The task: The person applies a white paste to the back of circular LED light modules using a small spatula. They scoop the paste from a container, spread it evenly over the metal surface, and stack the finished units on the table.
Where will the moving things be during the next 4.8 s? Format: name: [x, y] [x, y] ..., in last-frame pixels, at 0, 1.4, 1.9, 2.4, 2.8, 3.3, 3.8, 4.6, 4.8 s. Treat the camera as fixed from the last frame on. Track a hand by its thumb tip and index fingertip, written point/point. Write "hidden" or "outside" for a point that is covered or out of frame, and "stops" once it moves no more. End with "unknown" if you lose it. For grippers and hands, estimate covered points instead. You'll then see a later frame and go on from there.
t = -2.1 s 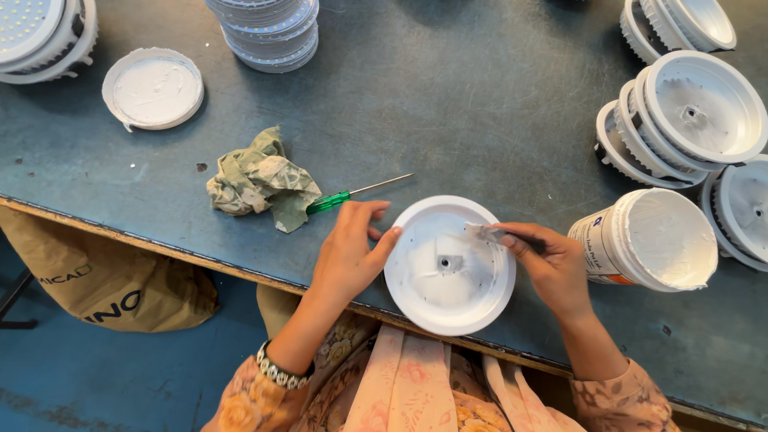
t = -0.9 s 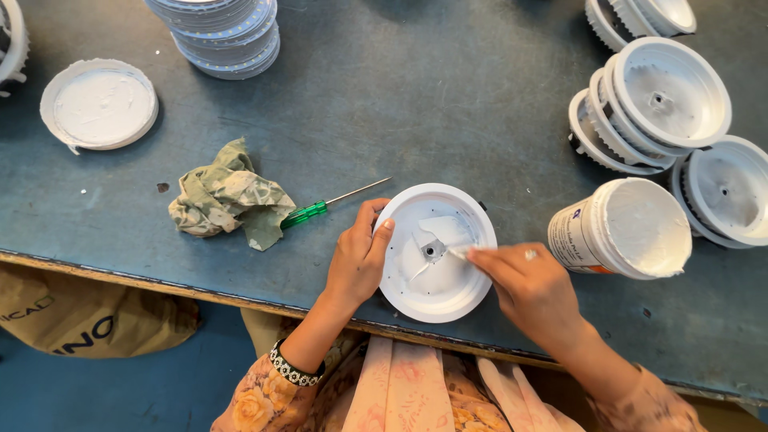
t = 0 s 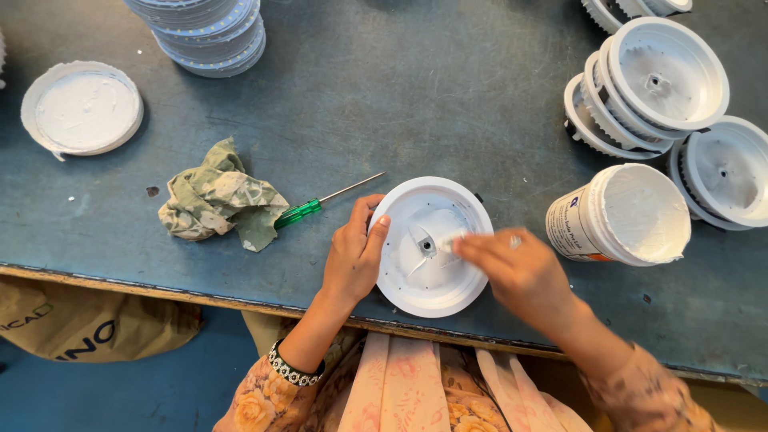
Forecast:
small metal spatula: [454, 246] [447, 236] [430, 254] [432, 289] [404, 243] [444, 295] [484, 240] [482, 257] [503, 261]
round LED board with metal back: hidden hidden hidden hidden hidden hidden outside outside [195, 26]
left hand: [385, 216]/[386, 203] [387, 217]/[386, 201] [385, 217]/[385, 202] [385, 218]/[385, 203] [383, 217]/[383, 202] [385, 218]/[385, 202] [334, 144]/[312, 116] outside outside
right hand: [483, 257]/[459, 246] [475, 250]/[450, 240] [458, 266]/[431, 256] [456, 315]/[431, 296] [439, 255]/[409, 244] [473, 308]/[449, 294] [496, 245]/[493, 231] [487, 260]/[480, 247] [511, 267]/[505, 253]

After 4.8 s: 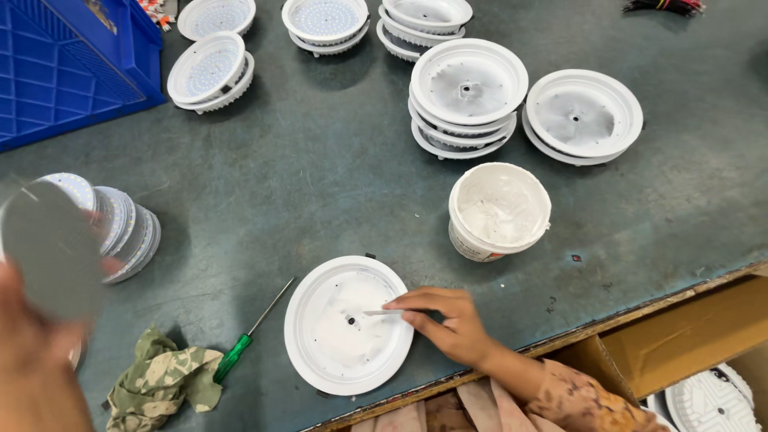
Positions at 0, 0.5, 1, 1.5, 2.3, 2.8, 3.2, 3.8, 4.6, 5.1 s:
small metal spatula: [394, 312] [524, 176] [483, 196] [488, 201] [522, 175] [468, 193] [472, 198] [518, 177] [512, 198] [456, 256]
round LED board with metal back: [52, 252] [375, 396] [324, 368] [350, 367] [411, 330] [415, 339] [415, 340] [419, 327] [434, 294] [430, 300]
left hand: [22, 210]/[52, 203] [388, 347]/[386, 344] [329, 324]/[346, 306] [351, 324]/[369, 312] [349, 325]/[419, 277] [360, 339]/[420, 285] [362, 346]/[422, 285] [360, 317]/[427, 276] [379, 280]/[439, 250] [374, 284]/[442, 249]
right hand: [403, 314]/[391, 304] [537, 187]/[518, 169] [512, 191]/[485, 192] [513, 200]/[486, 205] [553, 180]/[537, 168] [495, 193]/[471, 195] [495, 200]/[471, 207] [554, 179]/[534, 166] [558, 190]/[534, 184] [497, 255]/[468, 246]

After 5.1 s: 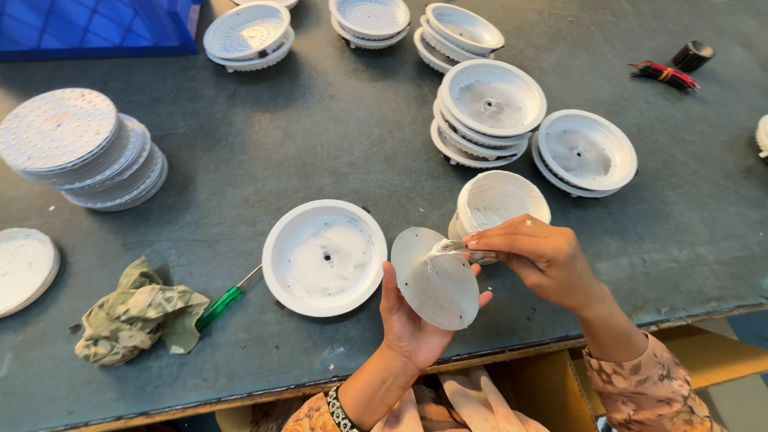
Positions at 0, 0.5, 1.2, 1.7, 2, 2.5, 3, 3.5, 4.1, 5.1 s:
small metal spatula: [461, 248] [424, 265] [406, 289] [403, 294] [403, 294] [402, 295] [389, 284] [374, 285] [359, 302] [355, 315]
round LED board with metal back: [434, 278] [409, 289] [392, 307] [384, 313] [385, 313] [384, 313] [378, 312] [357, 316] [348, 309] [346, 307]
left hand: [379, 264]/[446, 245] [342, 278]/[414, 251] [337, 303]/[396, 276] [328, 315]/[392, 278] [329, 315]/[394, 282] [329, 315]/[390, 279] [341, 323]/[391, 279] [338, 349]/[333, 257] [336, 349]/[318, 259] [308, 340]/[322, 262]
right hand: [498, 255]/[475, 240] [449, 284]/[427, 266] [395, 299]/[400, 283] [394, 312]/[395, 287] [391, 312]/[393, 290] [407, 307]/[391, 286] [401, 293]/[386, 277] [382, 295]/[374, 277] [365, 310]/[355, 291] [373, 332]/[355, 313]

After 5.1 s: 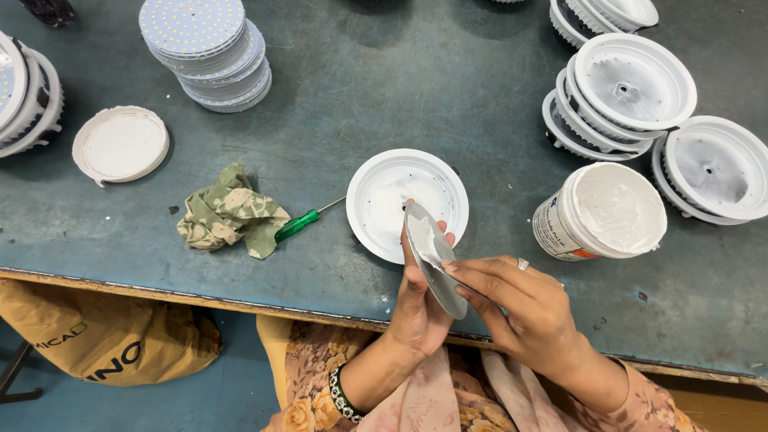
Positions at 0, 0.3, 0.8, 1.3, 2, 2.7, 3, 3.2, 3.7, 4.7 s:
small metal spatula: [449, 269] [447, 272] [446, 286] [443, 308] [441, 305] [443, 292] [428, 274] [425, 292] [422, 269] [417, 275]
round LED board with metal back: [434, 259] [432, 259] [428, 257] [420, 255] [408, 249] [379, 253] [394, 258] [391, 258] [394, 260] [388, 269]
left hand: [403, 278]/[412, 211] [394, 273]/[415, 215] [387, 270]/[422, 219] [370, 247]/[420, 219] [353, 241]/[407, 204] [310, 236]/[371, 193] [335, 247]/[388, 193] [334, 248]/[381, 194] [342, 260]/[378, 193] [317, 234]/[401, 199]
right hand: [461, 291]/[452, 267] [460, 295]/[453, 270] [462, 309]/[454, 283] [457, 329]/[453, 307] [473, 314]/[451, 297] [457, 313]/[445, 294] [449, 293]/[442, 278] [454, 301]/[436, 293] [447, 289]/[434, 274] [444, 287]/[426, 284]

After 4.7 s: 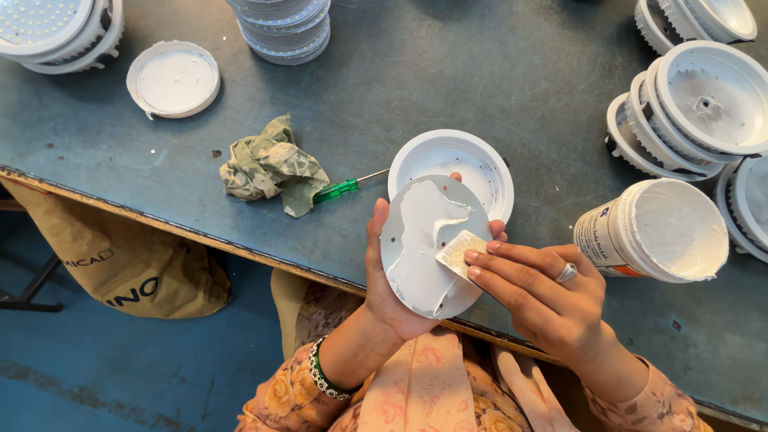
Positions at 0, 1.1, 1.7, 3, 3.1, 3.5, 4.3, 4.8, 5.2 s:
small metal spatula: [468, 256] [450, 289] [452, 303] [468, 222] [461, 224] [442, 240] [460, 253] [453, 214] [438, 223]
round LED board with metal back: [436, 246] [412, 238] [400, 232] [423, 249] [421, 249] [411, 245] [407, 247] [419, 264] [416, 260]
left hand: [370, 198]/[462, 177] [348, 209]/[410, 174] [336, 219]/[384, 166] [393, 274]/[419, 174] [390, 273]/[415, 174] [378, 261]/[407, 171] [361, 266]/[402, 171] [391, 314]/[420, 184] [390, 306]/[413, 184]
right hand: [494, 273]/[477, 267] [475, 302]/[464, 293] [490, 321]/[467, 310] [475, 228]/[474, 211] [471, 231]/[468, 215] [459, 251]/[449, 233] [482, 266]/[476, 246] [468, 223]/[468, 207] [449, 234]/[446, 217]

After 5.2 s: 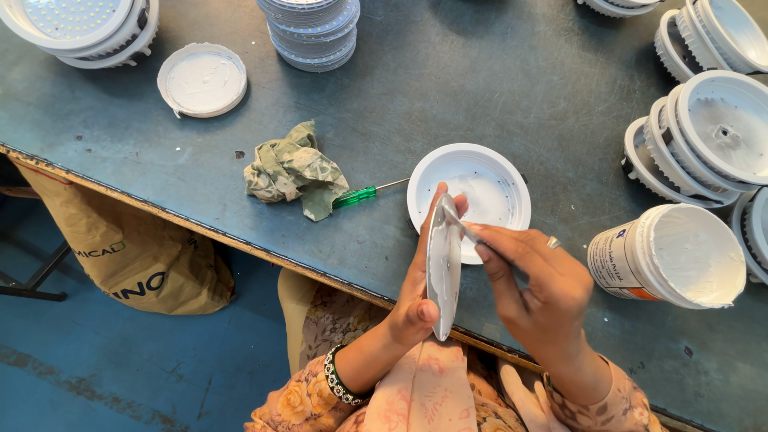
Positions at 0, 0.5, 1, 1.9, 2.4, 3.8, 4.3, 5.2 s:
small metal spatula: [468, 232] [472, 237] [448, 237] [455, 237] [485, 257] [464, 272] [471, 286] [468, 239]
round LED board with metal back: [444, 266] [415, 254] [411, 256] [415, 259] [405, 257] [405, 249] [403, 246] [435, 265]
left hand: [424, 310]/[439, 192] [340, 218]/[441, 179] [349, 213]/[435, 182] [353, 222]/[438, 190] [345, 230]/[415, 185] [344, 216]/[423, 181] [340, 209]/[419, 178] [422, 295]/[438, 191]
right hand: [478, 243]/[477, 226] [493, 251]/[489, 239] [469, 258]/[454, 247] [486, 256]/[466, 246] [497, 272]/[493, 254] [492, 290]/[479, 281] [506, 304]/[487, 296] [477, 248]/[479, 227]

